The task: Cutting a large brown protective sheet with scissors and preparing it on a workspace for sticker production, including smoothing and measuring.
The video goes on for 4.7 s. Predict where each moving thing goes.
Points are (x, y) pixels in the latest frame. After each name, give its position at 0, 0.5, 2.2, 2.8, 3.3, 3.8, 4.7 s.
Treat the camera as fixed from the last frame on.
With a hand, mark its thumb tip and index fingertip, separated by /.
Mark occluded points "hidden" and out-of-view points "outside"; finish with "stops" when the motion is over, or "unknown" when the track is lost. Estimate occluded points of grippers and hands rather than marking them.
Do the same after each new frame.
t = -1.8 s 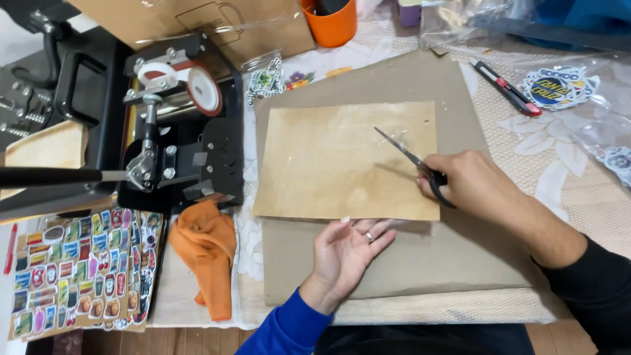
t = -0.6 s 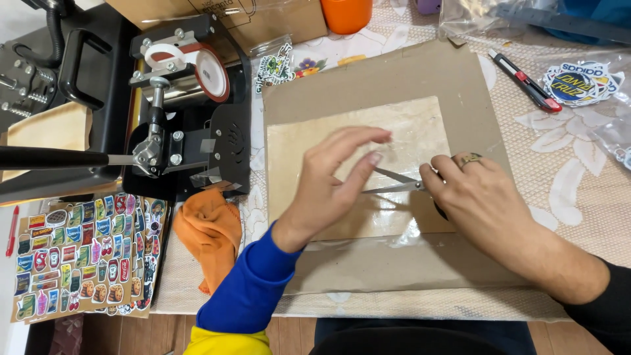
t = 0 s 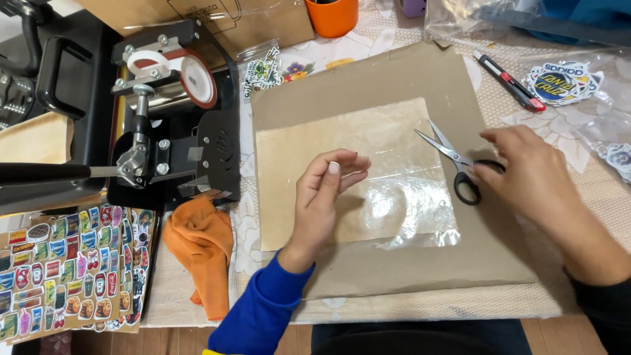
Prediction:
brown sheet covered in clear film: (355, 182) (355, 182) (355, 182) (355, 182) (345, 178) (362, 173) (299, 77)
black-handled scissors: (457, 160) (459, 158) (459, 158) (454, 162) (471, 149) (485, 145) (527, 118)
left hand: (337, 166)/(355, 155) (311, 200)/(369, 152) (263, 191)/(243, 180) (252, 190)/(249, 180) (253, 188)/(246, 179) (293, 204)/(309, 198) (312, 195)/(289, 231)
right hand: (469, 175)/(478, 138) (351, 300)/(324, 204) (558, 181)/(549, 155) (476, 185)/(467, 158) (464, 165)/(461, 146) (466, 151)/(465, 145) (491, 126)/(505, 112)

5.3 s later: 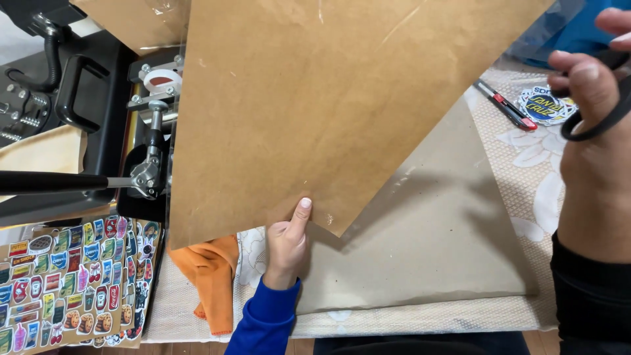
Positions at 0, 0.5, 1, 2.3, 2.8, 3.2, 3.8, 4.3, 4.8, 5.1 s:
brown sheet covered in clear film: (325, 89) (333, 91) (345, 118) (353, 158) (362, 192) (360, 195) (353, 166) (292, 124) (311, 95) (301, 99)
black-handled scissors: (611, 89) (610, 97) (568, 86) (579, 137) (581, 93) (582, 58) (569, 66) (514, 50) (468, 81) (471, 86)
left hand: (308, 202)/(287, 239) (307, 205)/(286, 236) (297, 226)/(267, 254) (288, 241)/(288, 218) (287, 248)/(297, 228) (284, 250)/(292, 230) (266, 229)/(266, 212) (189, 178)/(247, 157) (364, 196)/(373, 197) (367, 207)/(386, 225)
right hand: (580, 66)/(598, 36) (598, 42)/(606, 26) (515, 102)/(538, 84) (523, 150)/(549, 139) (534, 132)/(549, 102) (527, 108)/(545, 77) (519, 105)/(543, 45) (464, 92)/(504, 56) (418, 89)/(460, 79) (433, 96)/(458, 84)

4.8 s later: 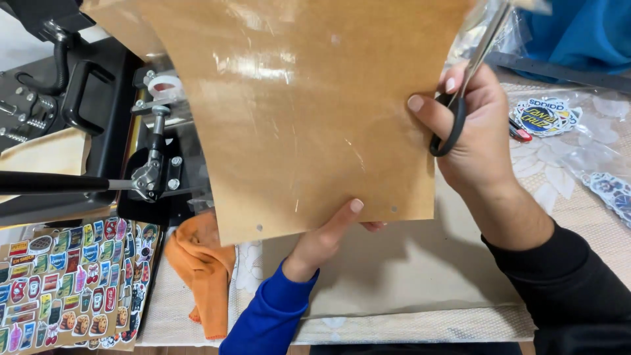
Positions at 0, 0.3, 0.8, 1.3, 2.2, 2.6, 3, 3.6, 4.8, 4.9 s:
brown sheet covered in clear film: (311, 104) (302, 107) (252, 133) (280, 150) (285, 149) (284, 148) (283, 148) (283, 147) (304, 148) (303, 148)
black-handled scissors: (461, 94) (465, 97) (444, 234) (442, 250) (442, 249) (442, 249) (442, 246) (441, 243) (452, 239) (452, 240)
left hand: (360, 203)/(369, 205) (363, 214)/(382, 233) (355, 216)/(374, 232) (370, 229)/(390, 241) (371, 227)/(390, 240) (370, 229)/(390, 240) (370, 229)/(390, 241) (369, 229)/(389, 241) (381, 238)/(397, 256) (380, 239)/(398, 256)
right hand: (413, 101)/(453, 92) (428, 108)/(451, 97) (419, 259)/(428, 240) (415, 256)/(431, 252) (416, 255)/(432, 252) (415, 255)/(430, 251) (415, 254)/(432, 254) (414, 253)/(432, 254) (424, 251)/(438, 252) (424, 251)/(438, 253)

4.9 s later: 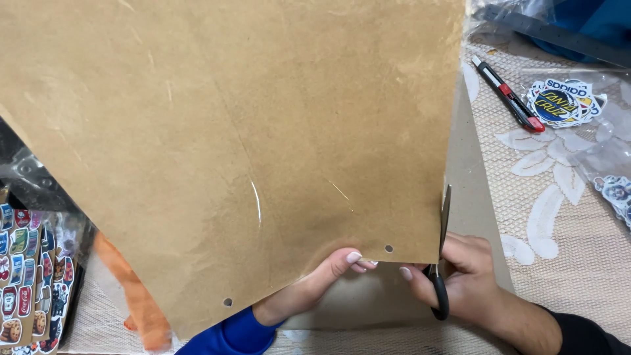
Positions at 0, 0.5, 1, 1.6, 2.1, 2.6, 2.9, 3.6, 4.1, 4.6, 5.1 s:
brown sheet covered in clear film: (261, 128) (259, 128) (260, 123) (277, 128) (276, 128) (276, 124) (289, 126) (293, 126) (294, 125) (315, 127) (319, 129)
black-handled scissors: (440, 256) (439, 253) (442, 257) (454, 249) (455, 244) (456, 242) (461, 244) (461, 234) (461, 234) (478, 228) (478, 223)
left hand: (353, 252)/(372, 270) (353, 251)/(372, 269) (354, 253)/(372, 272) (358, 265)/(377, 284) (363, 269)/(379, 288) (361, 267)/(379, 287) (364, 274)/(377, 297) (362, 278)/(377, 299) (363, 277)/(377, 299) (370, 286)/(379, 309) (373, 289)/(380, 312)
right hand: (404, 268)/(421, 270) (405, 263)/(415, 265) (404, 267)/(416, 263) (412, 277)/(433, 262) (413, 278)/(439, 266) (413, 272)/(447, 269) (412, 274)/(434, 254) (418, 253)/(440, 255) (417, 253)/(442, 257) (426, 245)/(451, 247) (425, 245)/(449, 245)

